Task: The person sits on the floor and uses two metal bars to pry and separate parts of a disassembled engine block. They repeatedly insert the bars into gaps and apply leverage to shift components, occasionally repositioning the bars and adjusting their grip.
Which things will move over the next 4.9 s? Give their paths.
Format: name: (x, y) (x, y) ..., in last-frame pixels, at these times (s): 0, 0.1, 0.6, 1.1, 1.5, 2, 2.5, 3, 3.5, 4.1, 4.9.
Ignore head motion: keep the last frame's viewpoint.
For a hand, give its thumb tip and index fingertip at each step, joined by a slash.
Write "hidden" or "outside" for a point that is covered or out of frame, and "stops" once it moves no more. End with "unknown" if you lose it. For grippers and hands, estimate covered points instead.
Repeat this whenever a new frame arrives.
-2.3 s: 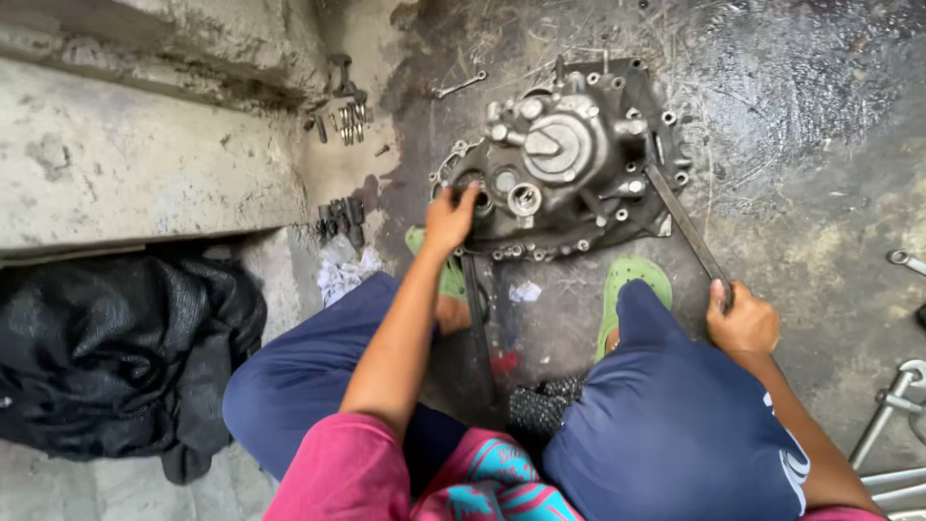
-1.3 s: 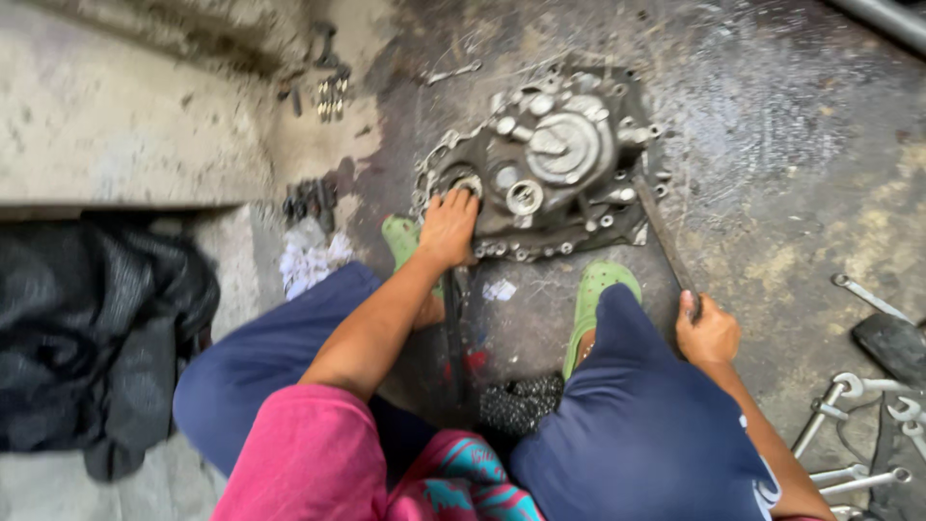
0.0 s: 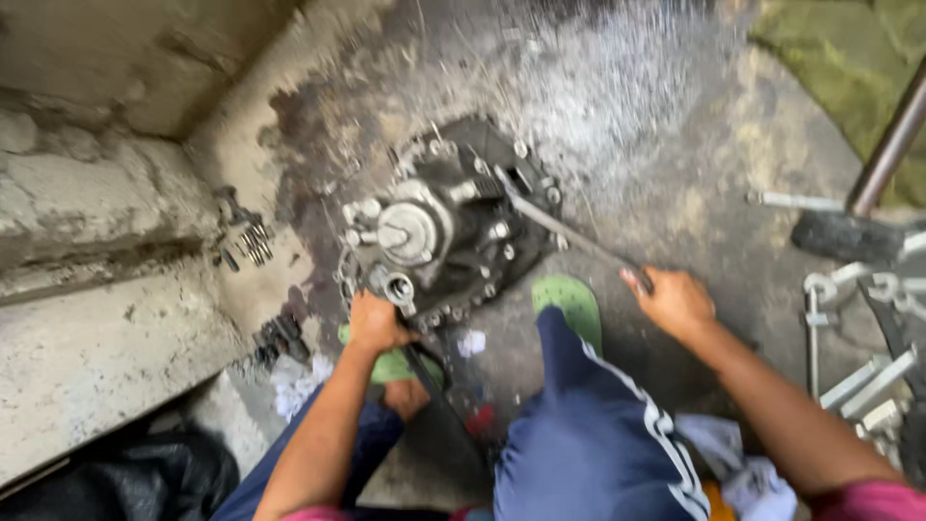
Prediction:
long steel pry bar: (572, 234) (573, 240) (584, 247) (567, 238) (557, 248) (574, 242) (574, 275) (582, 282) (576, 284) (563, 252) (564, 255)
left hand: (417, 336)/(402, 281) (417, 336)/(404, 286) (417, 338)/(404, 300) (412, 341)/(399, 295) (412, 343)/(395, 295) (412, 349)/(390, 291) (415, 349)/(392, 291) (418, 347)/(397, 297) (416, 345)/(392, 291) stops
right hand: (623, 281)/(644, 287) (628, 280)/(649, 292) (616, 278)/(637, 280) (611, 296)/(638, 306) (598, 304)/(611, 292) (619, 292)/(636, 290) (689, 356)/(705, 365) (640, 324)/(653, 331) (643, 331)/(652, 337) (606, 303)/(613, 307) (608, 314)/(616, 315)

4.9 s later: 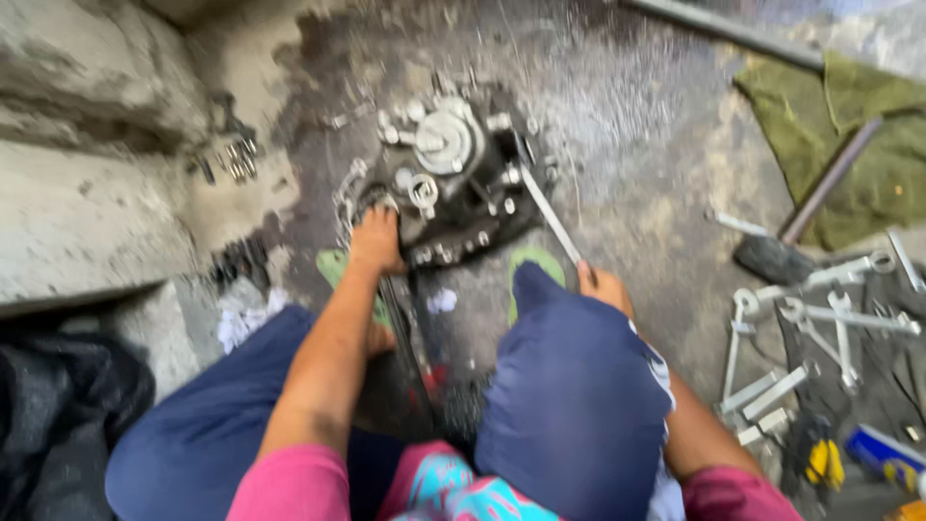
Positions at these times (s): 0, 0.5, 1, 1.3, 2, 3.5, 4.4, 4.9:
grey metal engine casing: (441, 174) (442, 173) (439, 179) (430, 187) (440, 178) (432, 169) (425, 101) (418, 99)
long steel pry bar: (553, 220) (545, 207) (618, 199) (675, 214) (830, 256) (602, 144) outside (548, 3)
flat dark steel pry bar: (404, 344) (404, 344) (404, 344) (404, 344) (404, 344) (404, 344) (441, 274) (442, 277)
left hand: (401, 269)/(392, 213) (400, 266)/(390, 209) (409, 267)/(389, 218) (387, 241)/(355, 208) (361, 237)/(336, 219) (397, 211)/(367, 148) (393, 150)/(352, 117) (384, 149)/(346, 117)
right hand: (578, 275)/(582, 283) (576, 263)/(578, 280) (663, 248)/(675, 263) (857, 340)/(878, 358) (852, 326)/(875, 338) (501, 192)/(533, 177) (491, 66)/(507, 43) (462, 68)/(517, 56)

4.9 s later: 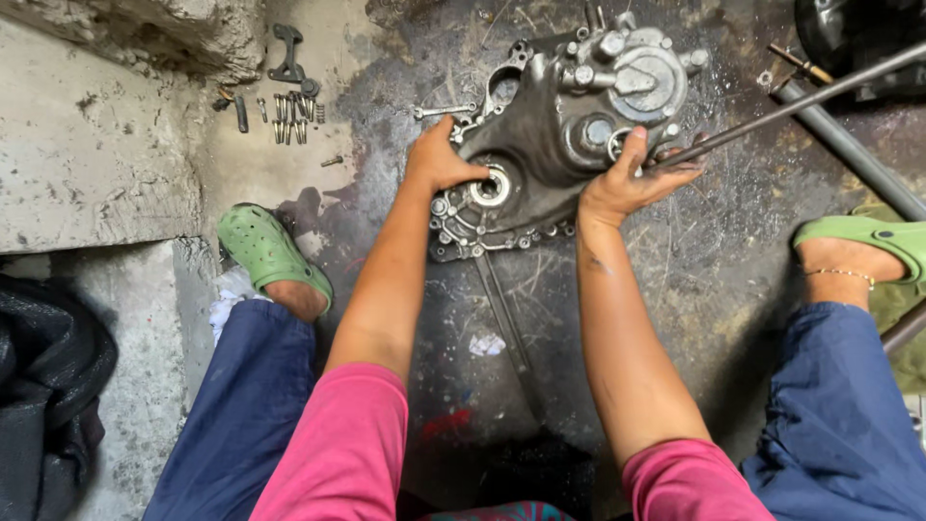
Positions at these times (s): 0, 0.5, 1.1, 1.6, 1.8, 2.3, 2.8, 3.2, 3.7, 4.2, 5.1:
grey metal engine casing: (557, 137) (558, 142) (542, 162) (541, 166) (546, 164) (545, 167) (546, 181) (516, 246) (536, 244) (483, 161) (478, 250)
long steel pry bar: (789, 109) (730, 90) (728, 70) (741, 67) (733, 82) (712, 67) (691, 89) (582, 87) (590, 108) (551, 37) (725, 242)
flat dark steel pry bar: (509, 336) (511, 334) (549, 361) (553, 366) (551, 361) (557, 364) (561, 369) (682, 403) (705, 381) (690, 246) (677, 243)
left hand: (488, 173)/(448, 115) (497, 170)/(434, 123) (461, 225)/(429, 196) (454, 130)/(435, 133) (463, 140)/(459, 144) (444, 146)/(429, 152) (442, 172)/(430, 182) (428, 284)/(429, 288) (506, 153)/(502, 133) (479, 22)/(491, 28) (415, 156)/(421, 127)
right hand: (640, 133)/(704, 141) (633, 134)/(687, 125) (618, 155)/(677, 129) (623, 139)/(695, 136) (621, 152)/(680, 133) (608, 155)/(666, 138) (602, 169)/(653, 150) (561, 238)/(616, 192) (559, 247)/(603, 198) (530, 106)/(561, 52) (690, 280)/(703, 292)

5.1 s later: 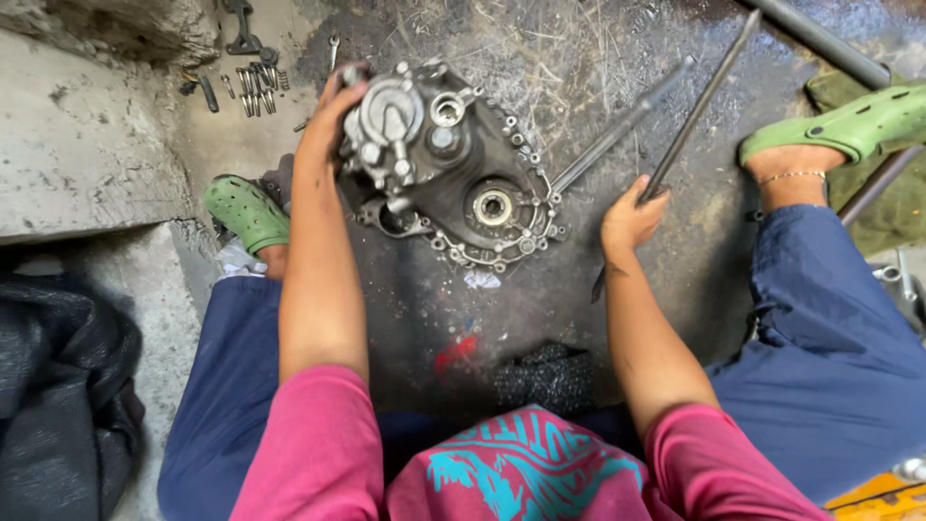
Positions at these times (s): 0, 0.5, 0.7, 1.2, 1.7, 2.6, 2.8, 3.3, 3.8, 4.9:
grey metal engine casing: (441, 166) (448, 219) (445, 221) (466, 167) (515, 86) (494, 86) stops
long steel pry bar: (683, 137) (612, 186) (612, 186) (612, 186) (612, 186) (627, 199) (622, 195) (610, 210) stops
flat dark steel pry bar: (622, 126) (587, 112) (590, 109) (580, 44) outside outside stops
small silver wrench: (333, 55) (333, 55) (333, 55) (333, 55) (333, 55) (333, 70) (336, 98) outside outside hidden
left hand: (364, 81)/(367, 58) (324, 194)/(324, 172) (306, 210)/(315, 180) (310, 174)/(330, 148) (379, 50)/(371, 52) (329, 85)/(326, 85) (350, 112)/(348, 122) outside (764, 183)/(764, 150) outside
right hand: (646, 167)/(662, 179) (559, 232)/(579, 226) (545, 243)/(576, 231) (566, 167)/(607, 140) (634, 58)/(673, 48) (580, 211)/(602, 202) (582, 192)/(599, 184) (665, 2)/(642, 3) outside (822, 49)/(828, 44)

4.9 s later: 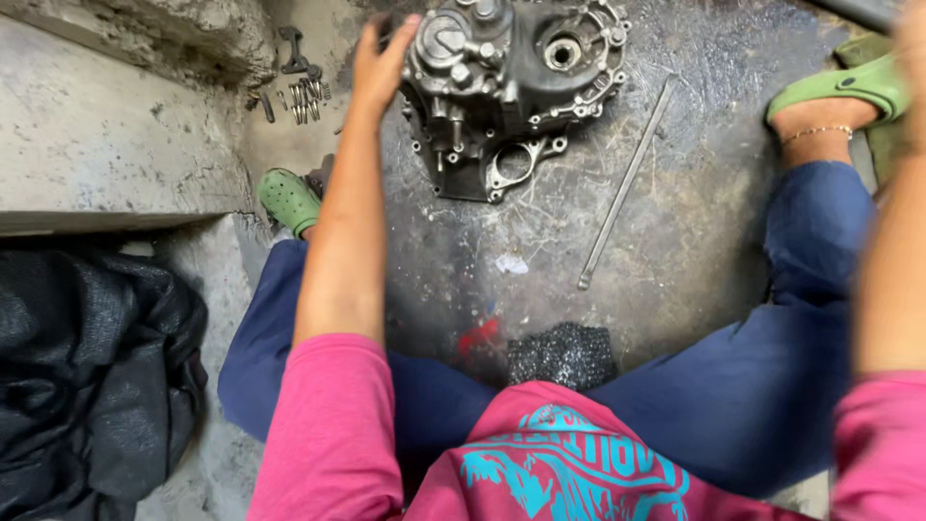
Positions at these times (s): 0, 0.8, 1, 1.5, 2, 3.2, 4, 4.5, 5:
long steel pry bar: (627, 182) (630, 182) (630, 179) (638, 165) (625, 37) (449, 260) (453, 241) (455, 242) (473, 244)
left hand: (422, 3)/outside (425, 36)/(406, 49) (427, 48)/(398, 53) (402, 132)/(390, 134) (516, 211)/(493, 206) (456, 342)/(447, 369) (460, 320)/(455, 332) (457, 316)/(453, 323) (482, 319)/(477, 336)
right hand: (816, 6)/(828, 2) (595, 230)/(619, 234) (596, 223)/(623, 227) (627, 154)/(623, 170) (604, 83)/(552, 110) (416, 264)/(424, 286) (410, 250)/(423, 273) (408, 261)/(418, 271) (574, 155)/(581, 151)

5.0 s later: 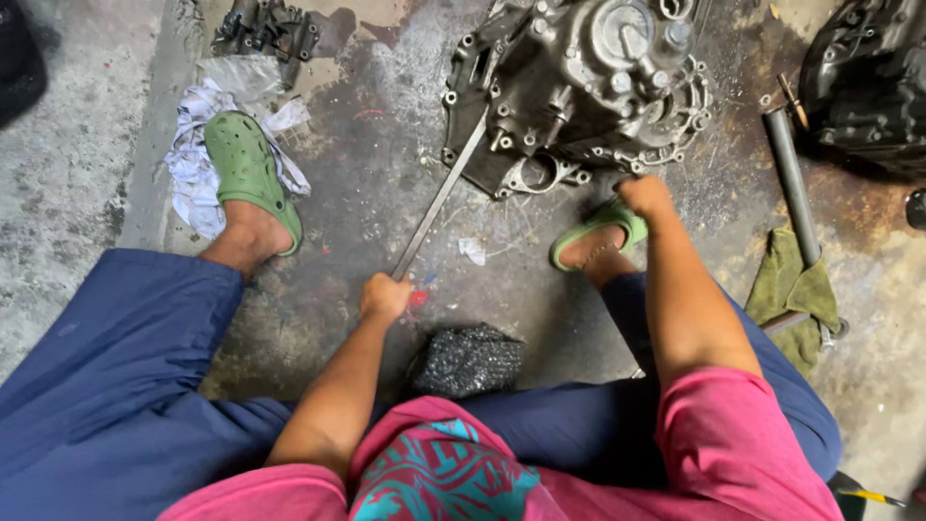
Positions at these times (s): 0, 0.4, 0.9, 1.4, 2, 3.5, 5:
long steel pry bar: (441, 198) (450, 192) (453, 195) (453, 192) (452, 159) (430, 187) (447, 139)
left hand: (411, 276)/(393, 288) (434, 279)/(420, 286) (423, 278)/(413, 281) (422, 273)/(409, 279) (428, 259)/(418, 268) (387, 251)/(373, 261) (400, 220)/(385, 232)
right hand: (597, 185)/(599, 185) (566, 159)/(536, 146) (574, 152)/(534, 146) (569, 150)/(534, 146) (558, 128)/(533, 125) (561, 132)/(534, 136) (564, 133)/(532, 135)

